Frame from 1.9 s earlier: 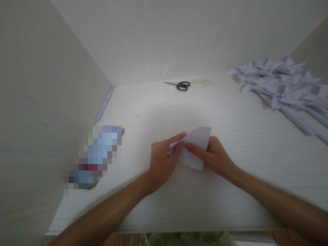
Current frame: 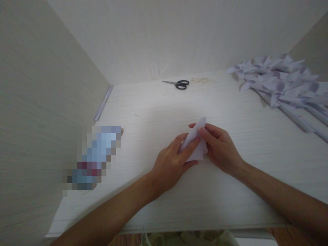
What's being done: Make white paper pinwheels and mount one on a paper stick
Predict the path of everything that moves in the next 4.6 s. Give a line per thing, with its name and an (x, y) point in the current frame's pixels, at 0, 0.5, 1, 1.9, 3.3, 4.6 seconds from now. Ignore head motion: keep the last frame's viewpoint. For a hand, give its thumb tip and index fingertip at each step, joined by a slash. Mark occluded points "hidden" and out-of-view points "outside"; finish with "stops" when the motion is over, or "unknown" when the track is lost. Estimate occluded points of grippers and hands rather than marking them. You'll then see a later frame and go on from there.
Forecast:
folded white paper sheet: (196, 143) (200, 150) (197, 144) (192, 154) (192, 148) (195, 150)
left hand: (197, 162)/(199, 139) (202, 179)/(201, 138) (201, 162)/(187, 133) (194, 146)/(194, 140) (195, 153)/(185, 159) (197, 155)/(186, 162)
right hand: (198, 129)/(192, 127) (210, 127)/(201, 124) (203, 137)/(194, 129) (193, 140)/(186, 141) (201, 137)/(197, 135) (203, 137)/(204, 139)

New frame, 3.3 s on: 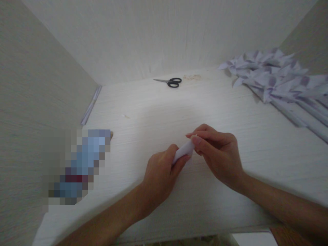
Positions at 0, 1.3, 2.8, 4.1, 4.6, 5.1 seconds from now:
folded white paper sheet: (184, 151) (187, 152) (168, 141) (165, 145) (164, 146) (160, 147)
left hand: (188, 155)/(178, 162) (190, 158)/(180, 165) (151, 134)/(148, 122) (144, 139)/(150, 134) (143, 139)/(149, 134) (137, 125)/(143, 133)
right hand: (193, 139)/(188, 137) (195, 139)/(195, 142) (192, 135)/(194, 140) (190, 144)/(191, 148) (190, 145)/(191, 147) (188, 145)/(197, 152)

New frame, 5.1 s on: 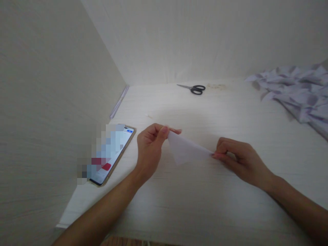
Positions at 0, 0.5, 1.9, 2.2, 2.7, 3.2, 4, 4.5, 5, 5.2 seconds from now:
folded white paper sheet: (186, 150) (187, 151) (195, 152) (215, 148) (209, 173) (212, 173) (223, 183) (227, 168) (231, 161) (253, 142)
left hand: (169, 126)/(172, 134) (172, 125)/(171, 135) (175, 129)/(177, 136) (190, 143)/(186, 148) (206, 155)/(195, 168) (205, 157)/(196, 172) (227, 147)/(222, 160) (212, 156)/(204, 168) (200, 162)/(193, 175) (186, 160)/(178, 173)
right hand: (213, 153)/(221, 162) (215, 156)/(227, 165) (221, 148)/(232, 154) (228, 129)/(236, 137) (212, 142)/(220, 149) (227, 133)/(232, 140) (224, 142)/(233, 157) (232, 133)/(241, 149) (238, 124)/(247, 140) (261, 115)/(272, 133)

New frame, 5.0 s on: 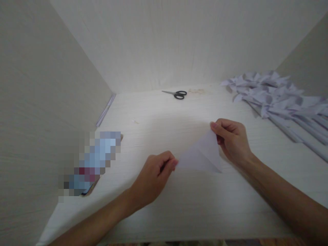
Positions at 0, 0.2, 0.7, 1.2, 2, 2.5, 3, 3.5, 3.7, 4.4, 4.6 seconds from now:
folded white paper sheet: (204, 156) (222, 138) (193, 171) (198, 163) (197, 156) (197, 150) (199, 154) (193, 146) (190, 156) (165, 139) (159, 136)
left hand: (178, 159)/(173, 172) (167, 159)/(161, 172) (189, 151)/(184, 163) (187, 153)/(180, 165) (186, 156)/(176, 171) (184, 155)/(175, 170) (185, 159)/(175, 175) (186, 163)/(188, 148) (179, 152)/(179, 139) (163, 139)/(167, 142) (161, 138)/(162, 137)
right hand: (208, 123)/(217, 136) (224, 114)/(234, 128) (192, 140)/(203, 151) (201, 130)/(208, 143) (202, 128)/(208, 141) (185, 150)/(188, 152) (213, 120)/(216, 124) (206, 135)/(205, 125) (209, 146)/(200, 134) (181, 94)/(181, 94) (181, 98)/(181, 95)

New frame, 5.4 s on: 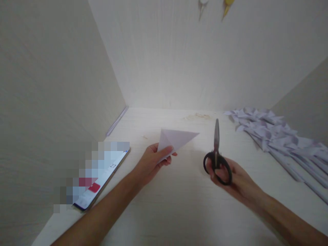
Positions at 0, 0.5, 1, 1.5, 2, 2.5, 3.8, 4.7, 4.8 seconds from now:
folded white paper sheet: (173, 141) (185, 124) (163, 112) (168, 113) (188, 136) (185, 135) (188, 136) stops
black-handled scissors: (216, 154) (226, 179) (237, 160) (237, 159) (210, 171) (205, 177) stops
left hand: (174, 147)/(173, 151) (185, 129)/(185, 131) (163, 116)/(163, 120) (169, 120)/(170, 123) (189, 139)/(190, 140) (188, 137)/(190, 140) (191, 140)/(192, 142) stops
right hand: (215, 171)/(208, 165) (221, 192)/(216, 197) (231, 171)/(223, 183) (229, 172)/(220, 183) (206, 181)/(210, 194) (197, 190)/(204, 202) (196, 191)/(209, 202) (198, 192)/(207, 204) (198, 192)/(207, 205)

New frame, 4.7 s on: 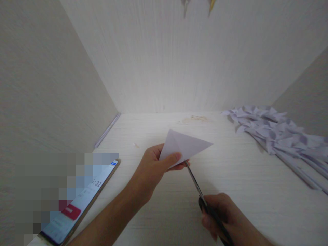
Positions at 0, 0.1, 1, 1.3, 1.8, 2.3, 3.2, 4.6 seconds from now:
folded white paper sheet: (181, 147) (181, 146) (183, 147) (183, 147) (184, 147) (184, 147) (184, 147) (169, 149)
black-handled scissors: (202, 199) (203, 199) (203, 200) (203, 200) (204, 201) (204, 201) (205, 200) (213, 145)
left hand: (184, 152)/(187, 153) (184, 152)/(187, 153) (185, 154)/(188, 154) (185, 155)/(188, 155) (185, 154)/(189, 156) (185, 155)/(189, 155) (185, 154)/(189, 155) (171, 154)/(173, 157)
right hand: (196, 218)/(209, 230) (196, 218)/(209, 232) (197, 220)/(211, 232) (197, 220)/(211, 232) (198, 221)/(214, 234) (198, 221)/(213, 234) (199, 219)/(210, 231) (211, 156)/(210, 158)

